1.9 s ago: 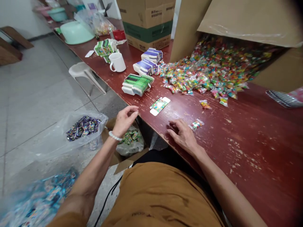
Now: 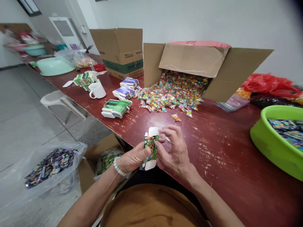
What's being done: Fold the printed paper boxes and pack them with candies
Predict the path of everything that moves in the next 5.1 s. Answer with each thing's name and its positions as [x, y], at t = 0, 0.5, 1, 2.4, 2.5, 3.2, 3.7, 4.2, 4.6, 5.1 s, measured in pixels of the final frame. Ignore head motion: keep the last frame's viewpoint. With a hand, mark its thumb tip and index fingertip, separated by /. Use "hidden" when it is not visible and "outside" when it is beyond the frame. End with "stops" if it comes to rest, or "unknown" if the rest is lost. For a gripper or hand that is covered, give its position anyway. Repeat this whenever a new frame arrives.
green printed candy box: [151, 148] [149, 155] [149, 147] [149, 152] [149, 151] [149, 151] [147, 141] [152, 144] [154, 147] [152, 150]
small clear candy packet: [173, 135] [173, 135] [173, 135] [173, 135] [173, 135] [173, 135] [170, 137] [162, 137] hidden hidden
left hand: [151, 150]/[165, 147] [155, 155]/[160, 162] [161, 151]/[159, 152] [148, 134]/[159, 144] [147, 133]/[159, 140] [149, 134]/[159, 138] [152, 141]/[147, 131] [151, 146]/[146, 141] [159, 149]/[160, 139] [155, 138]/[158, 139]
right hand: [158, 142]/[159, 130] [160, 152]/[159, 152] [155, 141]/[154, 141] [155, 141]/[153, 143] [155, 139]/[155, 144] [152, 144]/[150, 143] [171, 137]/[172, 134] [163, 133]/[167, 130] [165, 132]/[160, 134] [157, 141]/[156, 141]

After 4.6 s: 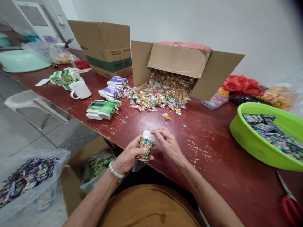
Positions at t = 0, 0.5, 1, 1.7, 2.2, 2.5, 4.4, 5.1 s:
green printed candy box: [145, 148] [143, 152] [141, 153] [140, 155] [138, 151] [135, 151] hidden hidden
left hand: [151, 149]/[151, 139] [146, 139]/[150, 139] [144, 136]/[150, 135] [142, 141]/[147, 139] [137, 135]/[147, 135] [134, 135]/[143, 136] unknown
right hand: [156, 133]/[152, 134] [148, 141]/[147, 142] [147, 143]/[146, 146] [140, 160]/[140, 145] [140, 159]/[137, 139] [135, 159]/[131, 140] [117, 148]/[115, 136] [119, 147]/[115, 133]

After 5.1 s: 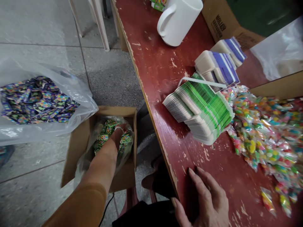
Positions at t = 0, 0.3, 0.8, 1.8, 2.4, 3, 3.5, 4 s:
clear plastic bag of green boxes: hidden hidden [114, 148] [108, 148] [109, 142] [111, 144] stops
right hand: [178, 193]/[192, 170] [178, 193]/[192, 171] [177, 194]/[191, 172] [177, 197]/[192, 173] [178, 196]/[192, 174] [179, 201]/[192, 176] [221, 181]/[223, 164] [251, 137]/[268, 111]

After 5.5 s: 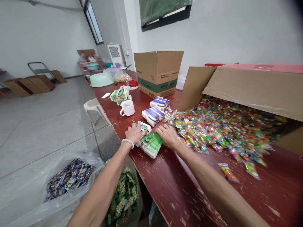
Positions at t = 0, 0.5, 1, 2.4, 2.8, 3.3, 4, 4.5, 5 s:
stack of flat green box blanks: [152, 144] [165, 152] [172, 160] [195, 186] [192, 184] [199, 201] [208, 210] [202, 200] [189, 178]
left hand: [146, 130]/[141, 123] [153, 139]/[161, 135] [166, 159]/[169, 159] [181, 168]/[181, 154] [190, 176]/[180, 162] [199, 191]/[187, 173] [206, 194]/[196, 172] [188, 182]/[185, 162] [186, 178]/[181, 158]
right hand: [161, 135]/[158, 133] [176, 144]/[173, 141] [181, 153]/[174, 146] [192, 204]/[200, 166] [191, 200]/[198, 163] [194, 208]/[200, 171] [198, 217]/[205, 170] [200, 225]/[203, 178] [215, 220]/[227, 188]

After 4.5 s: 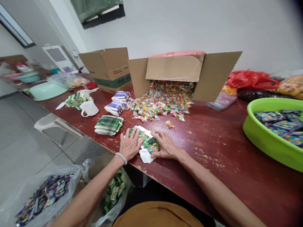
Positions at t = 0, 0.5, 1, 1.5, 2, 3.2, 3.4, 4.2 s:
green printed candy box: hidden [156, 149] [154, 146] [152, 148] [148, 160] [149, 170] [148, 171] [147, 177]
stack of flat green box blanks: [144, 142] [138, 135] [131, 139] stops
left hand: [142, 140]/[140, 130] [141, 139]/[137, 129] [153, 156]/[151, 142] [147, 150]/[148, 146] [149, 154]/[159, 157] [153, 171]/[161, 180] [152, 172]/[164, 170] [152, 171]/[158, 183]
right hand: [151, 158]/[151, 134] [159, 151]/[164, 133] [160, 146]/[162, 137] [162, 138]/[162, 141] [154, 138]/[155, 140] [153, 163]/[151, 157] [153, 164]/[151, 159] [154, 164]/[158, 165]

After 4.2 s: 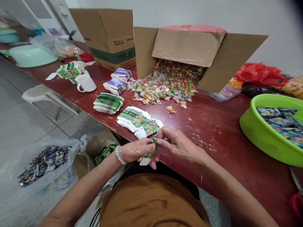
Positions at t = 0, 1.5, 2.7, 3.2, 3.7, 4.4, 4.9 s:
green printed candy box: [150, 151] [153, 149] [155, 147] [153, 159] [130, 159] [143, 144] [145, 147]
small orange and yellow candy packet: [171, 110] [171, 110] [171, 110] [170, 109] [156, 124] [147, 133] hidden
left hand: [156, 146]/[159, 157] [155, 137]/[151, 134] [154, 130]/[164, 136] [156, 153]/[156, 147] [136, 159]/[137, 158] [149, 143]/[150, 135] [145, 134]/[153, 139]
right hand: [158, 140]/[160, 142] [156, 134]/[156, 133] [161, 136]/[158, 140] [170, 114]/[166, 108] [162, 121]/[159, 121] [156, 125]/[155, 120] [152, 135]/[148, 131]

